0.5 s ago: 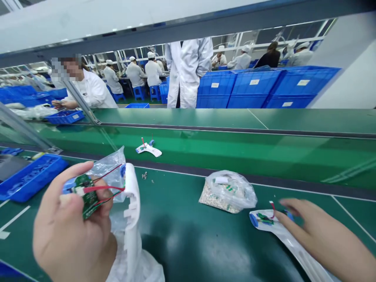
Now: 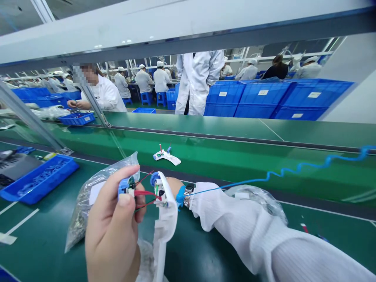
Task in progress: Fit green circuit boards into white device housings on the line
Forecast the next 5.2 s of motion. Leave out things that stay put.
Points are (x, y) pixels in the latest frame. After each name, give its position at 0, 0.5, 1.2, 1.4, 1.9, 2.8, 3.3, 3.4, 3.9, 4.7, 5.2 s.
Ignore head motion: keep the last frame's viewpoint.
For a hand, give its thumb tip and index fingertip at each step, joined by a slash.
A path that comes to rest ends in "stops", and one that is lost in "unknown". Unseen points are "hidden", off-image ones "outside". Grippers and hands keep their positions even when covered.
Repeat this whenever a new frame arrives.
white housing with green circuit board and blue display: (164, 215) (171, 214) (249, 225) (219, 222) (222, 223) (222, 223) (222, 223) (222, 223) (196, 225) (233, 208) (237, 205)
small metal spring contact: hidden hidden (263, 204) (262, 213) (245, 234) (230, 241) (230, 249) (231, 250) (231, 257) hidden hidden
left hand: (129, 187)/(131, 171) (151, 177)/(151, 164) (237, 199)/(239, 198) (218, 210)/(223, 204) (237, 232)/(242, 228) (227, 234)/(228, 241) outside/(237, 247) outside/(231, 247) (191, 243)/(189, 245) (229, 248)/(219, 209) (229, 245)/(225, 215)

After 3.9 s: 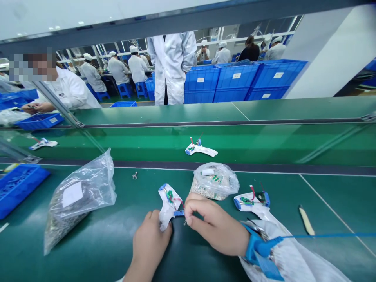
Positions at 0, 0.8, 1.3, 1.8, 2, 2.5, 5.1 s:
white housing with green circuit board and blue display: (169, 205) (181, 184) (182, 181) (182, 181) (183, 182) (183, 181) (221, 182)
left hand: (165, 220)/(165, 222) (182, 216)/(176, 187) (181, 214)/(177, 191) (180, 217)/(176, 193) (180, 216)/(177, 194) (181, 214)/(177, 192) (213, 201)/(207, 177)
right hand: (189, 215)/(192, 225) (193, 217)/(190, 226) (195, 214)/(192, 224) (199, 217)/(194, 227) (199, 216)/(194, 228) (197, 212)/(192, 220) (244, 150)/(212, 161)

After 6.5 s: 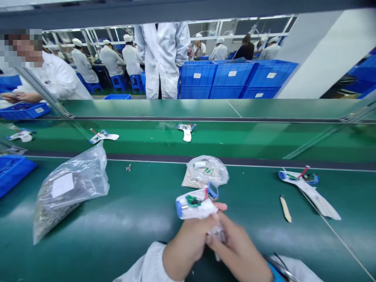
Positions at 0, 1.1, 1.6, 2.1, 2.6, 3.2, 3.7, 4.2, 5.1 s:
white housing with green circuit board and blue display: (203, 209) (97, 195) (99, 194) (102, 194) (103, 194) (106, 193) (135, 204) (155, 206) (169, 202)
left hand: (219, 211)/(223, 209) (101, 184)/(107, 184) (103, 183)/(110, 183) (106, 184)/(112, 183) (107, 184)/(113, 182) (112, 183)/(116, 182) (153, 198)/(151, 196) (172, 200)/(169, 207) (188, 203)/(181, 202)
right hand: (208, 232)/(206, 223) (126, 180)/(127, 176) (129, 174)/(130, 169) (132, 175)/(133, 170) (125, 175)/(127, 171) (121, 173)/(123, 171) (154, 198)/(145, 197) (172, 205)/(164, 206) (184, 208)/(185, 209)

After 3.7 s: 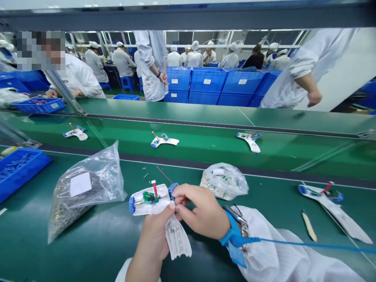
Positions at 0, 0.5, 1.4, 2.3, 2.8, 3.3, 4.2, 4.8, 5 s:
white housing with green circuit board and blue display: (163, 209) (182, 213) (195, 211) hidden hidden (175, 197) (175, 196) (191, 178) (212, 175)
white housing with green circuit board and blue display: (164, 141) (164, 141) (164, 141) (164, 141) (197, 143) (210, 148) (224, 148) (275, 175) (275, 175)
left hand: (180, 204)/(175, 202) (201, 209)/(195, 215) (217, 212)/(207, 211) unknown
right hand: (180, 204)/(173, 202) (199, 213)/(192, 214) (209, 218)/(213, 218) (207, 209)/(212, 214) (217, 143)/(216, 140) (217, 156)/(216, 152) (226, 157)/(225, 154) unknown

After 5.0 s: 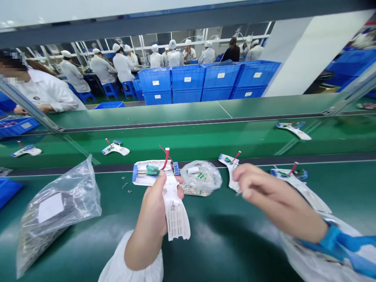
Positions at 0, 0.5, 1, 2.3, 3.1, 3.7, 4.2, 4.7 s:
white housing with green circuit board and blue display: (166, 182) (180, 180) (180, 181) (176, 189) (176, 191) (175, 192) (185, 206) (194, 225)
small metal spring contact: (238, 193) (193, 213) (193, 214) hidden hidden hidden hidden hidden
left hand: (167, 168)/(180, 179) (182, 168)/(191, 179) (183, 167)/(191, 181) (170, 174)/(191, 187) (168, 176)/(188, 190) (164, 177)/(191, 191) (187, 191)/(194, 197) (202, 226)/(201, 231)
right hand: (242, 185)/(245, 196) (199, 207)/(202, 221) (196, 205)/(200, 219) (200, 218)/(192, 224) (200, 230)/(188, 227) (206, 234)/(188, 234) (205, 181)/(190, 185) (206, 203)/(179, 202)

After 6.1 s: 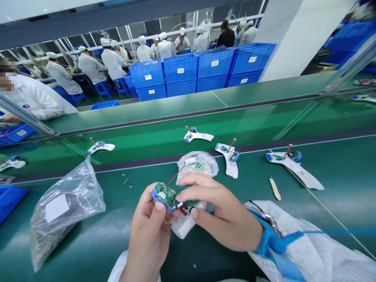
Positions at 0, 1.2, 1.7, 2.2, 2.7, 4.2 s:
white housing with green circuit board and blue display: (183, 215) (188, 211) (194, 212) (198, 216) (198, 216) (208, 132)
left hand: (162, 198)/(166, 189) (169, 188)/(168, 182) (171, 189)/(172, 182) (181, 202)/(176, 185) (185, 206)/(181, 186) (194, 184)/(172, 159)
right hand: (190, 204)/(179, 200) (183, 200)/(178, 199) (188, 197)/(190, 208) (191, 194)/(199, 215) (194, 197)/(205, 217) (216, 119)/(215, 120)

